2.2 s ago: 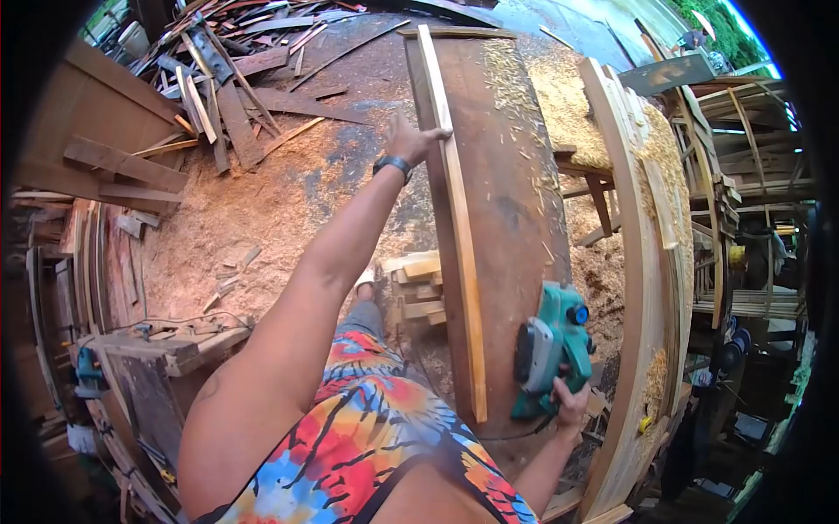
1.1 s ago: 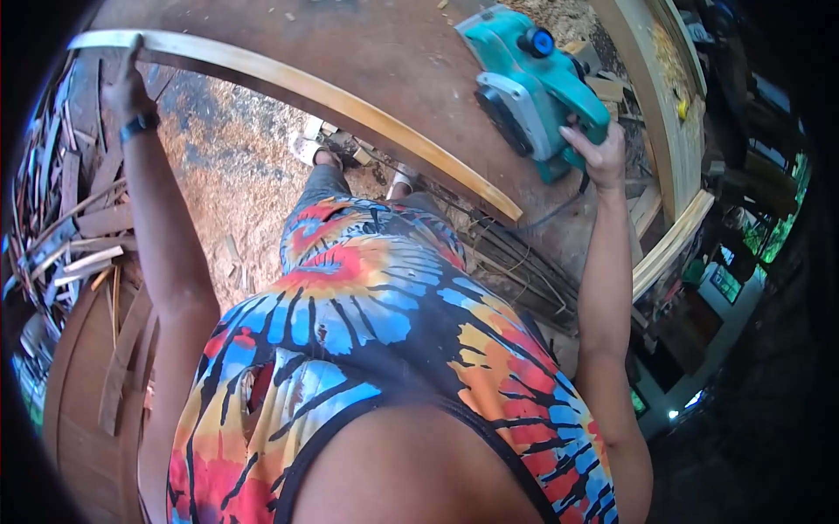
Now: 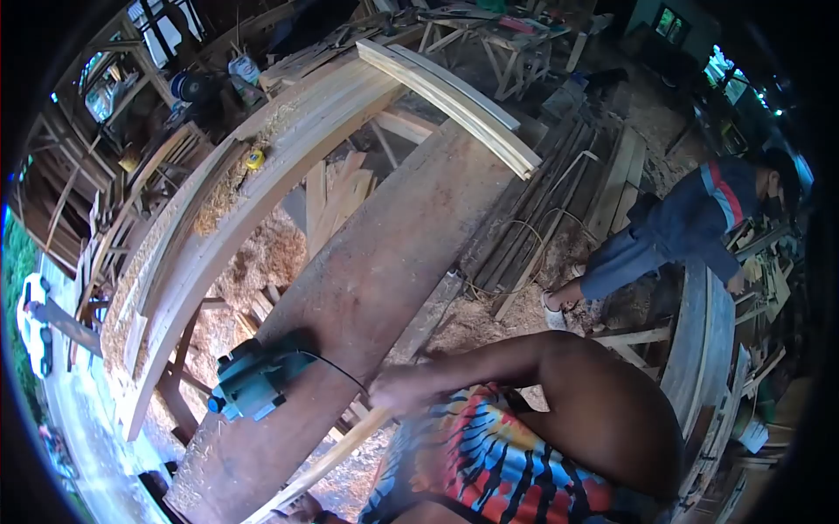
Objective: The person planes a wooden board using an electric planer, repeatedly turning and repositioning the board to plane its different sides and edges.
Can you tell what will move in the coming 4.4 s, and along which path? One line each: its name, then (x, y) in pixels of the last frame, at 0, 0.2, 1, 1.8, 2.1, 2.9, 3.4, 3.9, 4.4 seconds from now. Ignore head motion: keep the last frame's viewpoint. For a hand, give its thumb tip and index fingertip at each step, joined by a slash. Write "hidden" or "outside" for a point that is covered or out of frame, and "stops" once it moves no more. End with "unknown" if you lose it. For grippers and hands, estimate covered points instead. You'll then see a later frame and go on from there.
pale wooden board: (321, 466) (346, 445) (442, 192) (423, 119) (426, 108) (439, 120) (437, 112) (447, 119) (447, 119)
left hand: (270, 500)/(277, 482) (289, 487)/(293, 469) (424, 371)/(432, 362) (390, 302)/(391, 302) (380, 291)/(381, 293) (386, 285)/(383, 289) stops
right hand: (397, 409)/(389, 402) (440, 382)/(433, 373) (511, 346)/(530, 319) (471, 186)/(479, 160) (476, 161)/(482, 146) (447, 145)/(450, 127) (447, 133)/(448, 112) (475, 125)/(489, 90) (481, 120)/(488, 90)

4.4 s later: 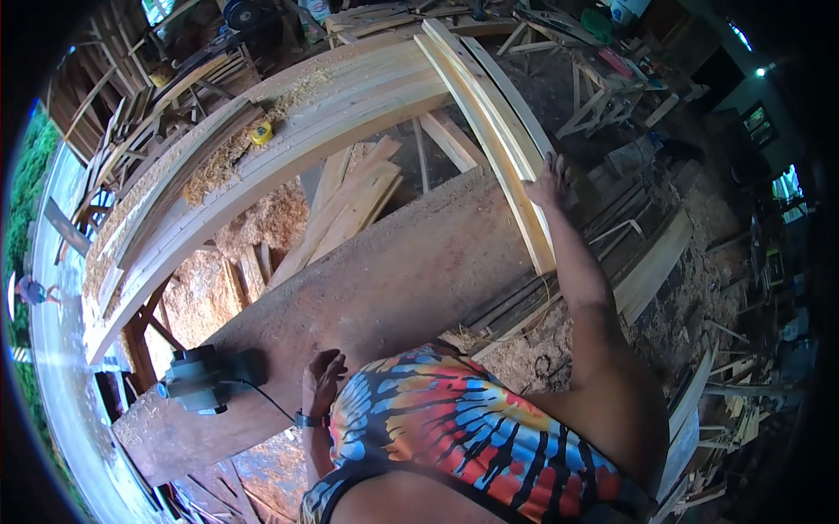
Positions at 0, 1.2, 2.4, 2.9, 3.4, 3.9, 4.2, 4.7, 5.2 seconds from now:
teal electric planer: (204, 379) (204, 379) (204, 379) (204, 375) (196, 352) (205, 348) stops
right hand: (528, 182)/(552, 150) (490, 121)/(487, 106) (263, 357)/(245, 323) (223, 417)/(202, 390) (180, 385)/(175, 362) (180, 373)/(178, 348) (176, 386)/(173, 357) (184, 388)/(185, 372) (184, 382)/(189, 374)

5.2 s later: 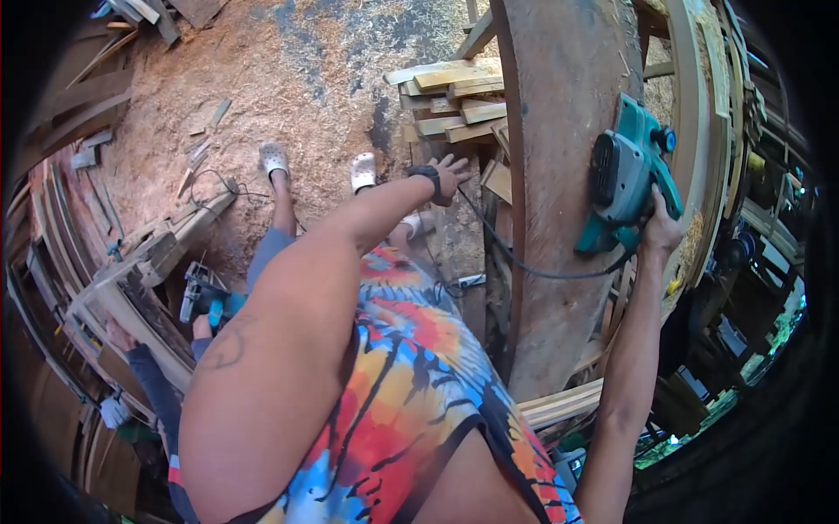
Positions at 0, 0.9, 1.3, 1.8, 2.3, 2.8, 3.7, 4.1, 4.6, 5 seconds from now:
teal electric planer: (629, 177) (632, 171) (646, 205) (648, 211) (630, 158) (644, 159) (634, 226) (633, 232) (636, 228) (647, 243)
pale wooden board: (461, 77) (461, 77) (475, 69) (483, 69) (408, 93) (284, 131) (330, 99) (335, 68) (336, 64) (343, 89)
left hand: (446, 199)/(469, 172) (389, 172)/(380, 168) (423, 85)/(420, 76) (432, 76)/(427, 72) (343, 134)/(345, 146) (164, 240)/(184, 233) (326, 130)/(351, 134) (335, 91)/(359, 81) (336, 81)/(354, 74) (349, 91)/(359, 102)
right hand: (655, 187)/(653, 196) (658, 199)/(653, 200) (660, 206)/(657, 212) (663, 209)/(659, 214) (657, 195)/(655, 199) (657, 186)/(658, 190) stops

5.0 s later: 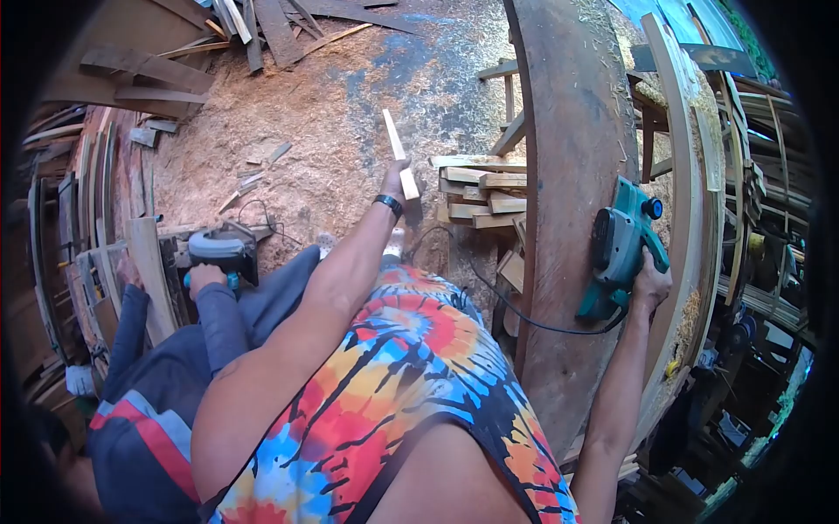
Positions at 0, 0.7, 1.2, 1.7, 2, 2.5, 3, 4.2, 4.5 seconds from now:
teal electric planer: (623, 245) (623, 251) (626, 260) (635, 255) (634, 254) (632, 268) stops
pale wooden board: (400, 155) (474, 170) (563, 245) (595, 245) (593, 227) (604, 270) (613, 177) (740, 197) (741, 195)
left hand: (407, 154)/(413, 167) (429, 236)/(484, 207) (510, 302)/(561, 282) (524, 300)/(561, 310) (527, 288)/(539, 303) (561, 324)/(557, 322) (606, 240)/(601, 241) (749, 369)/(762, 326) (751, 368)/(763, 322)

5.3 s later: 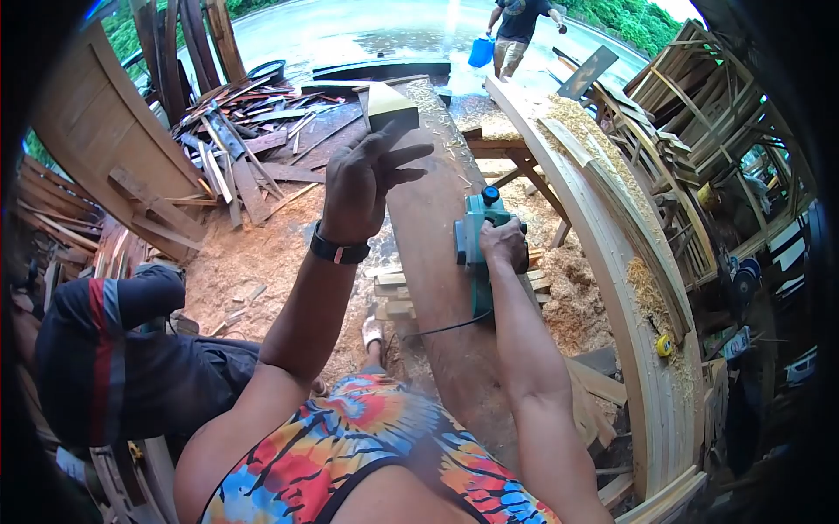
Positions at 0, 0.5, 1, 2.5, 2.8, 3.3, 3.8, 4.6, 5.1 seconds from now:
pale wooden board: (385, 102) (388, 110) (401, 193) stops
left hand: (379, 128)/(404, 123) (382, 149)/(405, 136) (431, 314)/(420, 277) (428, 324)/(410, 285) stops

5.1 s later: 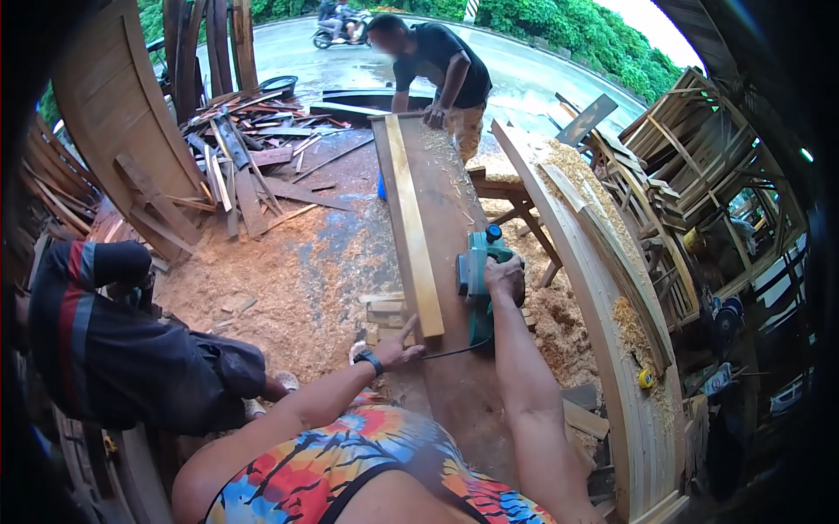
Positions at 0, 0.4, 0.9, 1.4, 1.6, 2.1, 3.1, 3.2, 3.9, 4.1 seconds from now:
left hand: (423, 350)/(412, 313) (424, 348)/(413, 314) (424, 349)/(413, 317) (384, 188)/(381, 174) (312, 197)/(298, 160) (267, 34)/outside (399, 355)/(401, 346) (393, 346)/(393, 338) (427, 337)/(427, 300) (425, 340)/(424, 303)

